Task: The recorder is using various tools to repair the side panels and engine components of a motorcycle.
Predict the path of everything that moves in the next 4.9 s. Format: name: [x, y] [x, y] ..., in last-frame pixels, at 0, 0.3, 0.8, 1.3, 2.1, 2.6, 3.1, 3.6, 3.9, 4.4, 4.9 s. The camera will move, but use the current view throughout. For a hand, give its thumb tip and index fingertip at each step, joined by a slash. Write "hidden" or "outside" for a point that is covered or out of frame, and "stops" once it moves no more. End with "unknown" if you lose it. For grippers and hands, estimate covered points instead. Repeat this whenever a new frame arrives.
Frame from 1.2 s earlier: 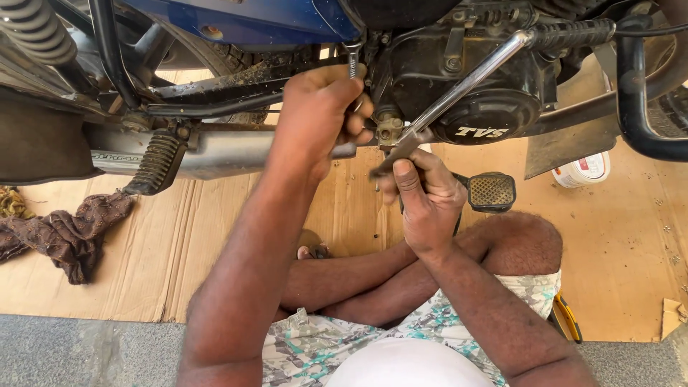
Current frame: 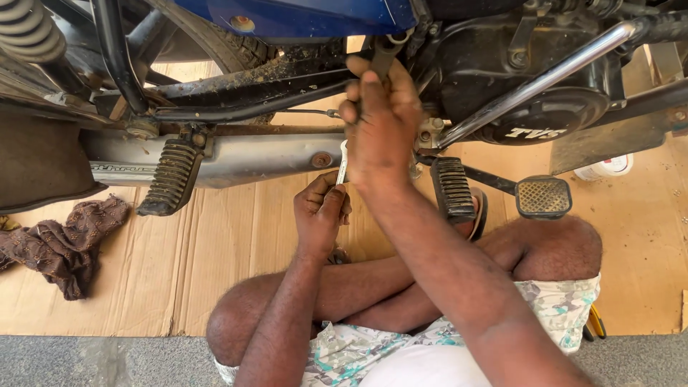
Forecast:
small silver open-end wrench: [342, 172] [342, 170] [338, 168] [396, 71] [400, 45] hidden hidden hidden hidden hidden hidden
flat dark metal spanner: [382, 65] [384, 62] [408, 73] [418, 70] [428, 85] [423, 84] [420, 85] [428, 87] [428, 82] [418, 71] [409, 73]
left hand: [339, 186]/[349, 179] [337, 187]/[348, 177] [338, 182]/[347, 169] [393, 81]/[409, 90] [412, 53]/[422, 74] [382, 74]/[391, 38] [384, 75]/[391, 38] [383, 82]/[393, 38] [392, 83]/[398, 37] [402, 42]/[394, 43] [384, 35]/[382, 43]
right hand: [369, 72]/[371, 51] [373, 69]/[374, 51] [410, 79]/[396, 69] [418, 76]/[405, 79] [435, 85]/[409, 58] [429, 91]/[407, 55] [421, 102]/[404, 60] [437, 97]/[418, 96] [432, 92]/[425, 113] [413, 87]/[399, 103] [411, 88]/[397, 105]

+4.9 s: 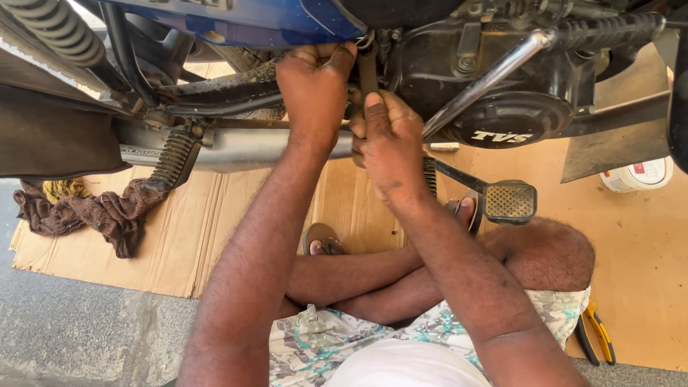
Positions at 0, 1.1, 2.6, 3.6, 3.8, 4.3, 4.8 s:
small silver open-end wrench: hidden hidden [343, 83] [354, 57] [360, 66] [363, 63] [355, 60]
flat dark metal spanner: [369, 81] [371, 74] hidden [369, 76] [371, 77] [377, 81] [383, 85]
left hand: [349, 44]/[351, 51] [361, 37]/[362, 56] [328, 108]/[330, 69] [327, 76]/[321, 64] [329, 84]/[327, 59] [324, 88]/[326, 70] [321, 87]/[324, 68]
right hand: [371, 94]/[358, 110] [365, 94]/[360, 109] [371, 50]/[348, 57] [398, 59]/[370, 58] [384, 66]/[328, 54] [340, 81]/[317, 84] [385, 94]/[369, 92]

